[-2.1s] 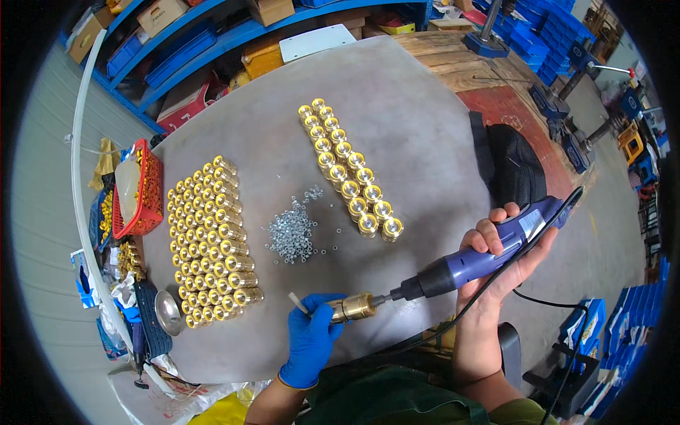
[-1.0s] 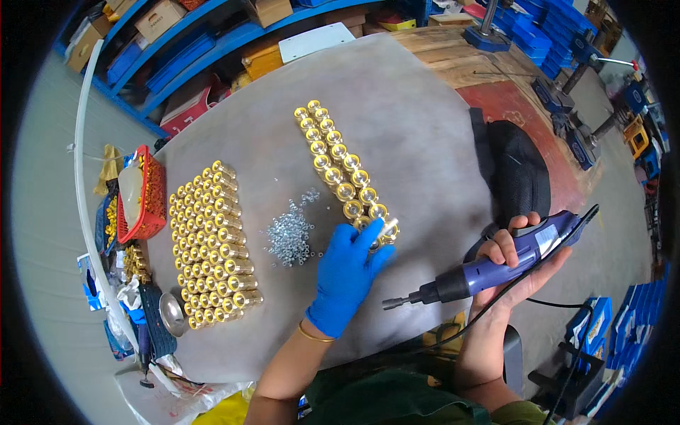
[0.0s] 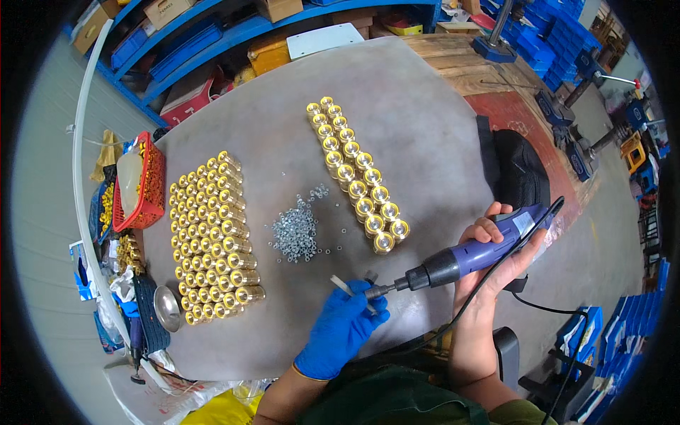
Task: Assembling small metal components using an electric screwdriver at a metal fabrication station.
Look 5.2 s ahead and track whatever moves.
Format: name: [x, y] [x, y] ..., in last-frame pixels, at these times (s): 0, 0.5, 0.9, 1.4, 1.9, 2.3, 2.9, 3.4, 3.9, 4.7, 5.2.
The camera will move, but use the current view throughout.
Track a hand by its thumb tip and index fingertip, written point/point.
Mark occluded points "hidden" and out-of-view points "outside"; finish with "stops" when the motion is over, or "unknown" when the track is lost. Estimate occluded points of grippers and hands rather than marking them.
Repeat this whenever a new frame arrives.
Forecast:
purple electric screwdriver: [476, 253] [467, 256] [475, 255] [473, 257] [471, 254] [468, 252] [461, 256] [457, 260] [462, 267] [464, 252] [476, 251]
metal T-handle wrench: [345, 288] [355, 282] [335, 238] [345, 235] [346, 234] [233, 285] [245, 285] [258, 302] [285, 327] [281, 303] [295, 110]
brass cylindrical fitting: [250, 293] [250, 293] [250, 293] [250, 293] [250, 293] [250, 293] [250, 293] [270, 305] [333, 326] [333, 304] [293, 126]
left hand: [355, 292]/[364, 284] [357, 290]/[362, 271] [335, 248]/[335, 243] [342, 243]/[338, 241] [345, 245]/[339, 246] [245, 285]/[239, 287] [257, 297]/[241, 291] [275, 311]/[269, 294] [315, 331]/[320, 320] [303, 294]/[307, 289] [295, 131]/[286, 98]
right hand: [547, 231]/[511, 209] [530, 229]/[498, 215] stops

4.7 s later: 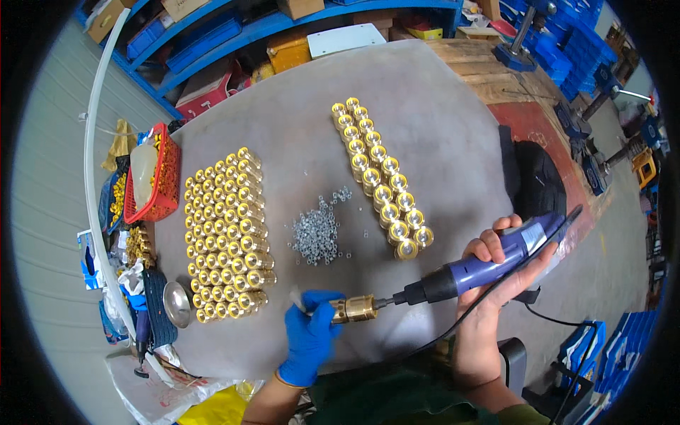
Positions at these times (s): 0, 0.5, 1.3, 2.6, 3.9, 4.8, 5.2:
purple electric screwdriver: [487, 263] [497, 263] [489, 263] [491, 278] [480, 273] [482, 275] [476, 273]
metal T-handle wrench: [301, 306] [322, 110] [307, 173] [324, 222] [363, 303] [351, 244] [246, 270]
brass cylindrical fitting: [355, 309] [320, 126] [327, 125] stops
pile of small steel nuts: [317, 234] [317, 234] [317, 234] [331, 239] [307, 244] stops
left hand: [325, 297]/[328, 292] [321, 132]/[314, 98] [317, 177]/[310, 175] [334, 226]/[325, 221] [369, 311]/[374, 297] [347, 254]/[343, 246] [257, 272]/[251, 270]
right hand: [557, 247]/[521, 222] [560, 247]/[526, 222] [553, 243]/[518, 220] [555, 249]/[515, 230] [540, 250]/[511, 235] [541, 249]/[510, 237] [534, 243]/[502, 233]

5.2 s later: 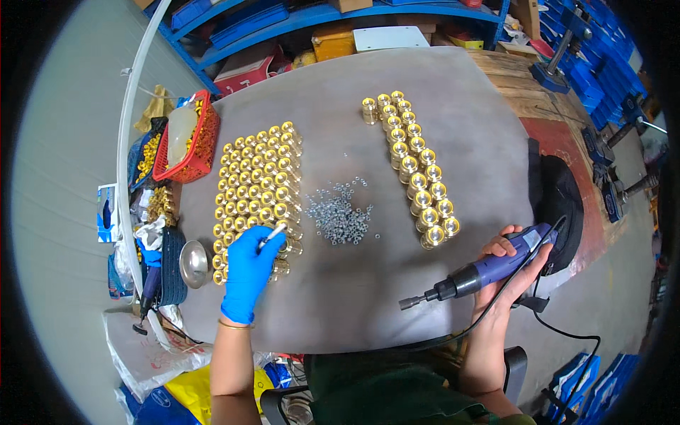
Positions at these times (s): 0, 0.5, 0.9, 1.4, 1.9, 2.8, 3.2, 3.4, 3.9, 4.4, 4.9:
purple electric screwdriver: [494, 267] [494, 266] [492, 268] [491, 268] [501, 270] [512, 274] [517, 276] [521, 274] [518, 274] [518, 272] [532, 274]
metal T-handle wrench: [272, 236] [287, 235] [300, 254] [301, 259] [319, 299] [316, 281] [363, 268] [311, 263] [346, 262] [348, 262] [381, 277]
brass cylindrical fitting: [290, 246] [290, 246] [301, 261] [308, 266] [369, 308] [364, 289] [367, 286] [360, 285] [362, 281] [372, 276] [376, 283]
left hand: [283, 239]/[277, 237] [295, 251]/[281, 236] [302, 272]/[300, 245] [310, 275]/[306, 254] [351, 311]/[358, 300] [351, 286]/[346, 282] [370, 278]/[360, 270] [342, 275]/[334, 260] [364, 297]/[362, 266] [364, 273]/[363, 252] [381, 289]/[377, 265]
right hand: [550, 245]/[522, 231] [550, 244]/[521, 231] [550, 244]/[520, 229] [550, 244]/[518, 227] [570, 256]/[539, 230] [585, 267]/[556, 229] [589, 284]/[558, 218] [592, 279]/[562, 214] [587, 264]/[552, 218] [586, 261]/[552, 213] [588, 292]/[562, 228]

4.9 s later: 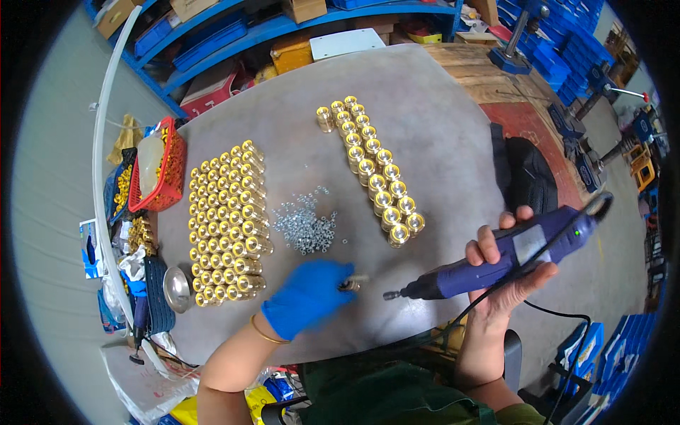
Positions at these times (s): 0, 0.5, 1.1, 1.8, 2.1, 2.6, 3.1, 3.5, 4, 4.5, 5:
purple electric screwdriver: [501, 259] [496, 276] [503, 273] [525, 273] [512, 266] [494, 243] [318, 334] [331, 323] [374, 296] [353, 314] [346, 311]
metal T-handle wrench: [356, 279] [317, 298] [321, 303] [279, 239] [317, 125] [317, 121] [329, 113] stops
brass cylindrical fitting: [350, 286] [355, 312] [362, 312] [332, 246] [318, 138] [320, 126] hidden hidden hidden hidden hidden
crumpled white cloth: hidden hidden hidden hidden hidden hidden [169, 339] [169, 339] [169, 339] [168, 344] [164, 372]
left hand: [355, 291]/[349, 269] [354, 319]/[350, 303] [361, 322]/[355, 307] [315, 239]/[315, 230] [321, 144]/[300, 104] [321, 132]/[301, 97] [161, 354]/[156, 351] [160, 340]/[158, 339] [170, 339]/[169, 338] [165, 345]/[165, 344] [167, 384]/[166, 375]
right hand: [565, 269]/[527, 208] [576, 267]/[541, 221] [583, 284]/[547, 211] [598, 273]/[580, 199] [575, 272]/[545, 210] [559, 249]/[518, 195] [336, 348]/[312, 318] [349, 333]/[322, 310] [397, 308]/[374, 277] [370, 333]/[346, 280] [274, 361]/[252, 333]

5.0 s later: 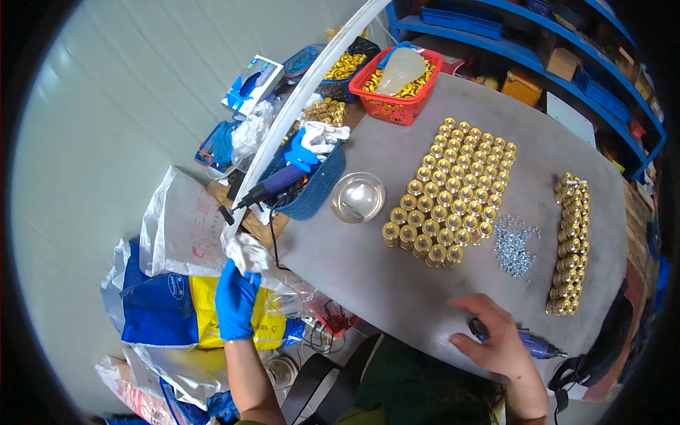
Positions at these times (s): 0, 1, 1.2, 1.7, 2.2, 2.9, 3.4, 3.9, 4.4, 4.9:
crumpled white cloth: [248, 253] [542, 216] [533, 233] [537, 201] [544, 218] [519, 249] [529, 274] [509, 273] [504, 286] [327, 256]
pile of small steel nuts: [515, 248] [515, 248] [507, 244] [506, 250] [506, 250] [496, 239] [496, 246] [499, 246] stops
left hand: [233, 264]/[240, 254] [429, 323]/[439, 311] [430, 317]/[440, 306] [445, 314]/[453, 305] [445, 319]/[455, 310] [453, 331]/[464, 324] [445, 328]/[455, 322] [441, 325]/[452, 319] [454, 322]/[459, 301] [318, 271]/[320, 263]
right hand: [451, 343]/[457, 307] [542, 221]/[540, 214] [531, 245]/[528, 234] [540, 210]/[535, 200] [536, 234]/[538, 224] [508, 263]/[512, 254] [524, 286]/[524, 280] [510, 278]/[512, 266] [515, 290]/[504, 269] [451, 296]/[446, 271]

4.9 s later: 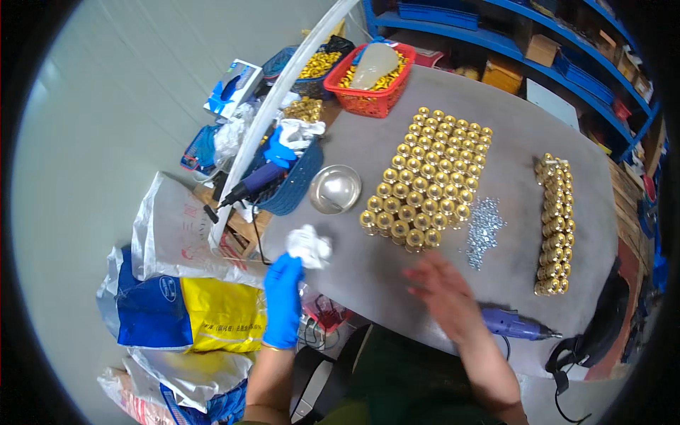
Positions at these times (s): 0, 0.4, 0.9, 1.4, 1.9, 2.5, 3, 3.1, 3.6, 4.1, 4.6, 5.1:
purple electric screwdriver: [504, 323] [503, 325] [499, 329] [602, 373] [600, 372] [585, 350] [578, 351] [572, 347] [558, 332] [555, 339] [556, 344] [555, 348]
metal T-handle wrench: [549, 163] [549, 163] [549, 163] [549, 163] [549, 163] [549, 163] [549, 163] [549, 163] [549, 163] [553, 163] [530, 188] [493, 251]
crumpled white cloth: [309, 246] [273, 231] stops
pile of small steel nuts: [483, 227] [483, 227] [483, 227] [492, 215] [490, 257] [515, 245] [543, 235] stops
left hand: [301, 262]/[303, 254] [269, 244]/[269, 242] [403, 279]/[409, 256] [495, 270]/[491, 224] [499, 226]/[497, 218] [494, 228]/[496, 222] [507, 238]/[505, 234] [515, 264]/[511, 268] [515, 302]/[523, 306] [562, 173]/[563, 153] [537, 197]/[533, 202] [493, 260]/[490, 254]
right hand: [434, 280]/[428, 256] [525, 337]/[529, 315] [526, 350]/[535, 310] unknown

